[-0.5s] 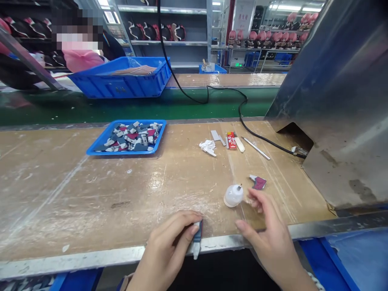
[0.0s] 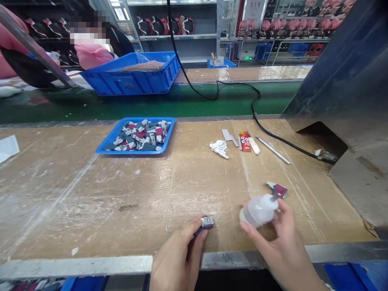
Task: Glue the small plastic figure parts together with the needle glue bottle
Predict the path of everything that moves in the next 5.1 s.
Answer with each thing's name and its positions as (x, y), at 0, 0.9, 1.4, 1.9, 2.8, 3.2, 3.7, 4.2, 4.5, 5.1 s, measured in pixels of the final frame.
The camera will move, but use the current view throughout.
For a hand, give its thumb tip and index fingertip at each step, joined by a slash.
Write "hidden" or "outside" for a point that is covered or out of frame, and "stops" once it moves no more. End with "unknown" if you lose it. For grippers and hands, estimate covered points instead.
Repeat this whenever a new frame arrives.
blue-grey plastic figure part: (204, 225) (206, 222) (206, 220) (205, 220) (212, 234) (214, 230) (213, 227) (210, 225) (210, 227) (211, 235)
translucent needle glue bottle: (259, 210) (283, 221) (256, 230) (241, 228) (273, 237) (276, 246) (266, 241) (260, 243) (260, 248) (278, 224)
right hand: (246, 224)/(260, 200) (281, 226)/(274, 213) (236, 242)/(252, 225) (231, 240)/(245, 222) (267, 239)/(272, 228) (258, 242)/(269, 230) (244, 241)/(258, 231) (241, 249)/(251, 231) (242, 248)/(251, 233) (265, 229)/(273, 212)

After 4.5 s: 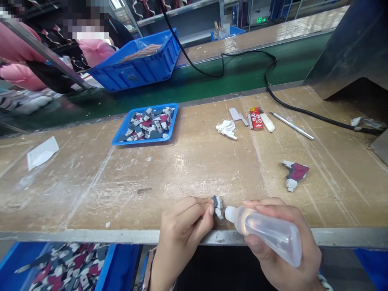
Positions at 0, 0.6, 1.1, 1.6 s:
blue-grey plastic figure part: (217, 207) (219, 214) (214, 261) outside
translucent needle glue bottle: (267, 231) (292, 205) (258, 188) (251, 209)
left hand: (210, 208)/(218, 214) (214, 222)/(219, 214) (205, 281)/(210, 249) unknown
right hand: (247, 229)/(259, 215) (276, 210)/(288, 192) (245, 196)/(257, 171) outside

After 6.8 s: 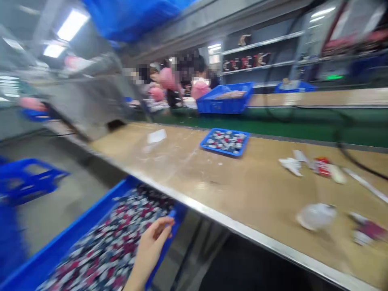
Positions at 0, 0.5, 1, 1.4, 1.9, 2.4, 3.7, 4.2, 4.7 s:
maroon and blue-grey plastic figure part: (367, 230) (361, 217) (375, 279) (328, 255) (294, 234) (278, 218) (278, 225) stops
translucent needle glue bottle: (315, 217) (315, 217) (315, 217) (315, 217) (315, 217) (310, 213) (349, 264) (337, 249) (344, 249)

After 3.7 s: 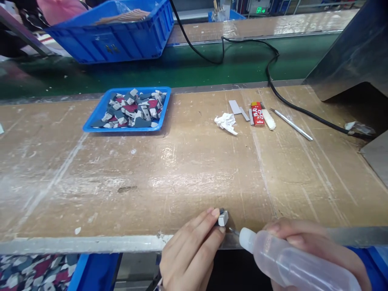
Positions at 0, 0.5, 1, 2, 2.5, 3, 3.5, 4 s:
maroon and blue-grey plastic figure part: (222, 217) (223, 218) (222, 217) (222, 219) (219, 215) (218, 217) (219, 220) (240, 278)
translucent needle glue bottle: (297, 264) (289, 273) (299, 273) (321, 271) (300, 258) (325, 283) (295, 194) (276, 207)
left hand: (210, 236)/(225, 232) (212, 237)/(225, 234) (210, 236)/(224, 235) (217, 229)/(222, 234) (212, 222)/(221, 228) (212, 222)/(221, 230) (217, 234)/(221, 222) outside/(234, 276)
right hand: (291, 268)/(285, 242) (274, 283)/(286, 255) unknown

